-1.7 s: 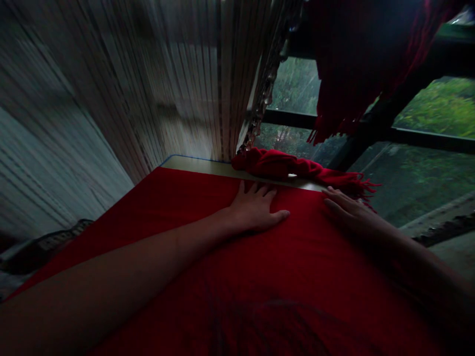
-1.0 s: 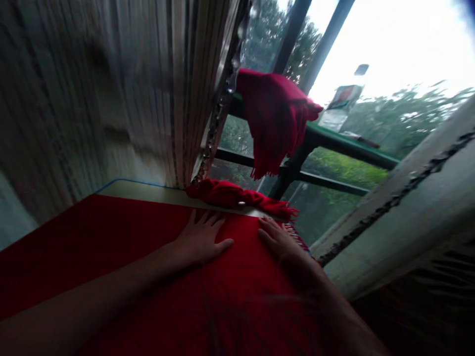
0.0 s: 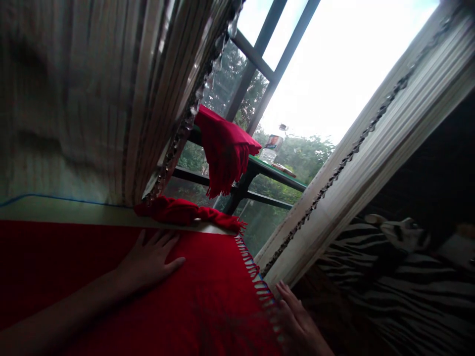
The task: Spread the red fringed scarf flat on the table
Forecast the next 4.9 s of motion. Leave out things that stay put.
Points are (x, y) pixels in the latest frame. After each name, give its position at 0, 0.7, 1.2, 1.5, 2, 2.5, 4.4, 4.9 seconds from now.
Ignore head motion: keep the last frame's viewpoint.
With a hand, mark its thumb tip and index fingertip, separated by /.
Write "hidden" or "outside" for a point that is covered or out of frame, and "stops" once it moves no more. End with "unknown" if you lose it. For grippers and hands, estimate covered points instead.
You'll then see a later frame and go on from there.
wide red fringed scarf: (134, 307) (146, 303) (150, 302) (154, 301) (149, 300) (151, 299) (116, 350) (118, 352)
right hand: (281, 307)/(273, 287) (304, 346)/(288, 334) (306, 353)/(296, 346) (305, 336)/(295, 334) (289, 325)/(275, 313) (280, 305)/(269, 298) (270, 274)/(262, 271) (269, 274)/(263, 277)

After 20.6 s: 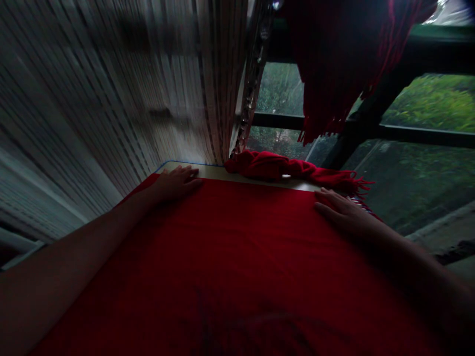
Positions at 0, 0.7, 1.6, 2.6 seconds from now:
left hand: (201, 181)/(198, 171) (202, 180)/(198, 171) (192, 175)/(195, 172) (179, 175)/(182, 172)
right hand: (315, 205)/(313, 193) (316, 204)/(313, 193) (329, 195)/(322, 193) (334, 196)/(329, 192)

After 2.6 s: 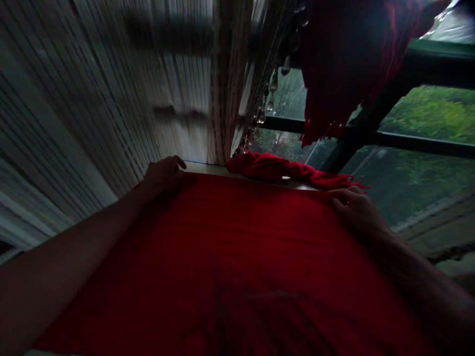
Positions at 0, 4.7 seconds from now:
wide red fringed scarf: (234, 259) (220, 243)
left hand: (180, 173)/(183, 170) (301, 253)/(316, 232)
right hand: (332, 199)/(327, 195) (449, 321)/(423, 302)

